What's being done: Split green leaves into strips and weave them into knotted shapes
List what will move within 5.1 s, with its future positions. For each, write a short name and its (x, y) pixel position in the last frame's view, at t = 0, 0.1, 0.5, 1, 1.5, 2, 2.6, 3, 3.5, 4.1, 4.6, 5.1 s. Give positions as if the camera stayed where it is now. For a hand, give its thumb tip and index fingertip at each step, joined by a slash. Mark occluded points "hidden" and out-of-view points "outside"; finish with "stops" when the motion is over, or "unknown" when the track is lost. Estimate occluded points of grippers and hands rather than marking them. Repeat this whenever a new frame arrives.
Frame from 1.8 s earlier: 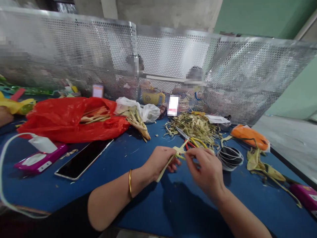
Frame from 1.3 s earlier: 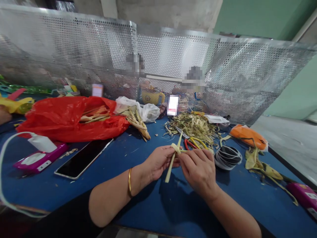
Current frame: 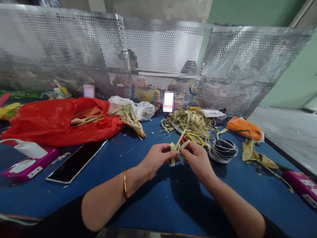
knotted green leaf strips: (175, 149) (175, 148) (167, 143) (174, 149) (178, 152) (172, 147) (176, 148) (176, 150) (177, 150) (176, 149) (176, 152) (179, 160)
left hand: (183, 153)/(181, 152) (183, 151)/(181, 151) (172, 144)/(170, 141) (178, 153)/(178, 149) (183, 156)/(184, 154) (176, 148)/(175, 147) (178, 152)/(176, 148) (178, 152)/(176, 149) (179, 153)/(177, 151) (178, 153)/(178, 150) (180, 156)/(180, 153) (177, 160)/(181, 161)
right hand: (180, 148)/(180, 152) (179, 148)/(180, 151) (177, 156)/(172, 151) (181, 148)/(177, 151) (182, 147)/(188, 155) (182, 148)/(184, 149) (181, 144)/(183, 147) (179, 150)/(180, 154) (179, 151)/(180, 155) (180, 151)/(182, 147) (178, 151)/(181, 146) (176, 152)/(181, 154)

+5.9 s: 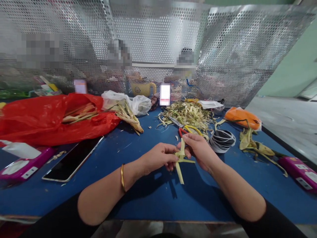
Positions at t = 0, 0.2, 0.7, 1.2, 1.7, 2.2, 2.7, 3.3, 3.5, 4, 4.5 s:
knotted green leaf strips: (180, 157) (180, 156) (179, 158) (170, 140) (171, 141) (171, 141) (166, 137) (168, 138) (172, 146) (174, 150) (175, 156)
left hand: (181, 160)/(184, 161) (186, 159)/(184, 162) (186, 158)/(181, 164) (177, 143)/(173, 145) (177, 143)/(176, 146) (176, 142)/(175, 145) (173, 139)/(170, 140) (174, 138)/(171, 140) (176, 136)/(176, 146) (180, 149)/(180, 154) (182, 146)/(184, 162)
right hand: (180, 136)/(181, 144) (178, 137)/(180, 145) (182, 133)/(184, 139) (167, 158)/(163, 155) (167, 156)/(164, 154) (169, 163)/(162, 160) (174, 143)/(176, 146) (176, 138)/(177, 146) (179, 136)/(180, 138) (179, 136)/(183, 142) (182, 136)/(179, 144)

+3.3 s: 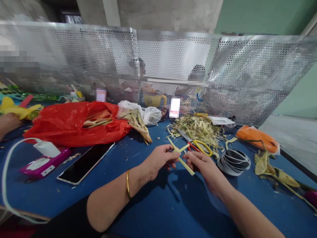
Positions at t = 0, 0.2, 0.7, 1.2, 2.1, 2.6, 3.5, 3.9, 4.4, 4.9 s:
knotted green leaf strips: (177, 152) (181, 161) (183, 166) (183, 173) (183, 168) (180, 153) (178, 153) (179, 155) (180, 152) (179, 155)
left hand: (184, 153)/(179, 155) (186, 151)/(184, 162) (189, 166)/(188, 172) (192, 163)/(193, 181) (190, 159)/(192, 173) (186, 155)/(186, 154) (182, 149)/(184, 154) (184, 155)/(183, 157) (180, 152)/(184, 150) (180, 156)/(181, 155)
right hand: (186, 154)/(185, 162) (189, 152)/(189, 154) (189, 152)/(192, 159) (193, 152)/(188, 161) (200, 147)/(197, 148) (180, 168)/(175, 166) (186, 157)/(187, 153) (180, 166)/(183, 176) (194, 149)/(193, 147) (184, 161)/(186, 170)

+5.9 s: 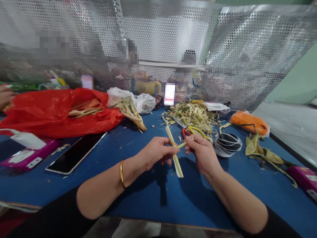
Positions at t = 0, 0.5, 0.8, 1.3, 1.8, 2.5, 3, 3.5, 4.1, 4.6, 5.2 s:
knotted green leaf strips: (175, 149) (177, 154) (180, 159) (176, 157) (174, 145) (175, 140) (175, 140) (170, 138) (177, 143) (180, 143) (176, 139)
left hand: (181, 150)/(178, 150) (182, 148)/(178, 156) (184, 160)/(180, 167) (181, 155)/(176, 164) (175, 142)/(174, 153) (180, 143)/(180, 145) (178, 143)/(181, 138) (174, 140)/(174, 139) (178, 148)/(182, 145) (181, 148)/(182, 145) (177, 142)/(176, 138)
right hand: (185, 137)/(186, 143) (186, 135)/(184, 137) (179, 143)/(185, 152) (185, 140)/(186, 143) (180, 145)/(178, 148) (171, 154)/(166, 153) (179, 142)/(179, 146) (181, 140)/(181, 141) (183, 141)/(181, 145) (181, 141)/(186, 149) (180, 145)/(181, 146)

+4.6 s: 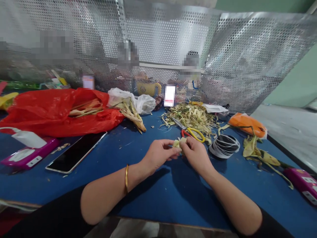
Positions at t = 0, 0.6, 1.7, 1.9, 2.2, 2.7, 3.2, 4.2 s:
knotted green leaf strips: (179, 144) (175, 140) (174, 144) (176, 144) (176, 148) (175, 147) (175, 151) (179, 155)
left hand: (181, 148)/(181, 146) (176, 143)/(175, 139) (178, 147)/(173, 141) (176, 147)/(172, 142) (178, 150)/(175, 145) (174, 150)/(175, 145) (178, 154)/(181, 157) (185, 159)/(178, 166)
right hand: (180, 142)/(185, 150) (179, 146)/(180, 147) (179, 144)/(175, 147) (179, 142)/(181, 149) (177, 148)/(180, 154) (175, 147)/(181, 144) (175, 147)/(177, 144) (174, 146)/(179, 150)

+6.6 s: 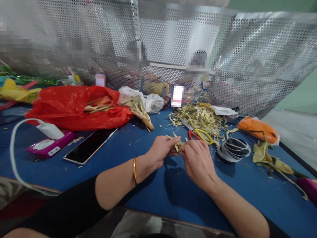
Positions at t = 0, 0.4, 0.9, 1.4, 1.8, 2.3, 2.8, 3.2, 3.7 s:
knotted green leaf strips: (176, 143) (179, 140) (181, 141) (186, 150) (187, 149) (182, 141) (182, 141) (181, 140) (185, 155)
left hand: (185, 136)/(181, 145) (190, 140)/(184, 147) (189, 141)/(186, 144) (193, 148)/(189, 152) (192, 152)/(189, 154) (191, 141)/(183, 147) (190, 143)/(184, 148) (187, 141)/(182, 144) (194, 144)/(183, 157)
right hand: (182, 151)/(180, 154) (183, 150)/(182, 152) (183, 150)/(183, 156) (187, 141)/(190, 147) (191, 139)/(194, 145) (184, 147)/(188, 156) (184, 149)/(184, 159) (183, 152)/(189, 163) (186, 142)/(184, 147)

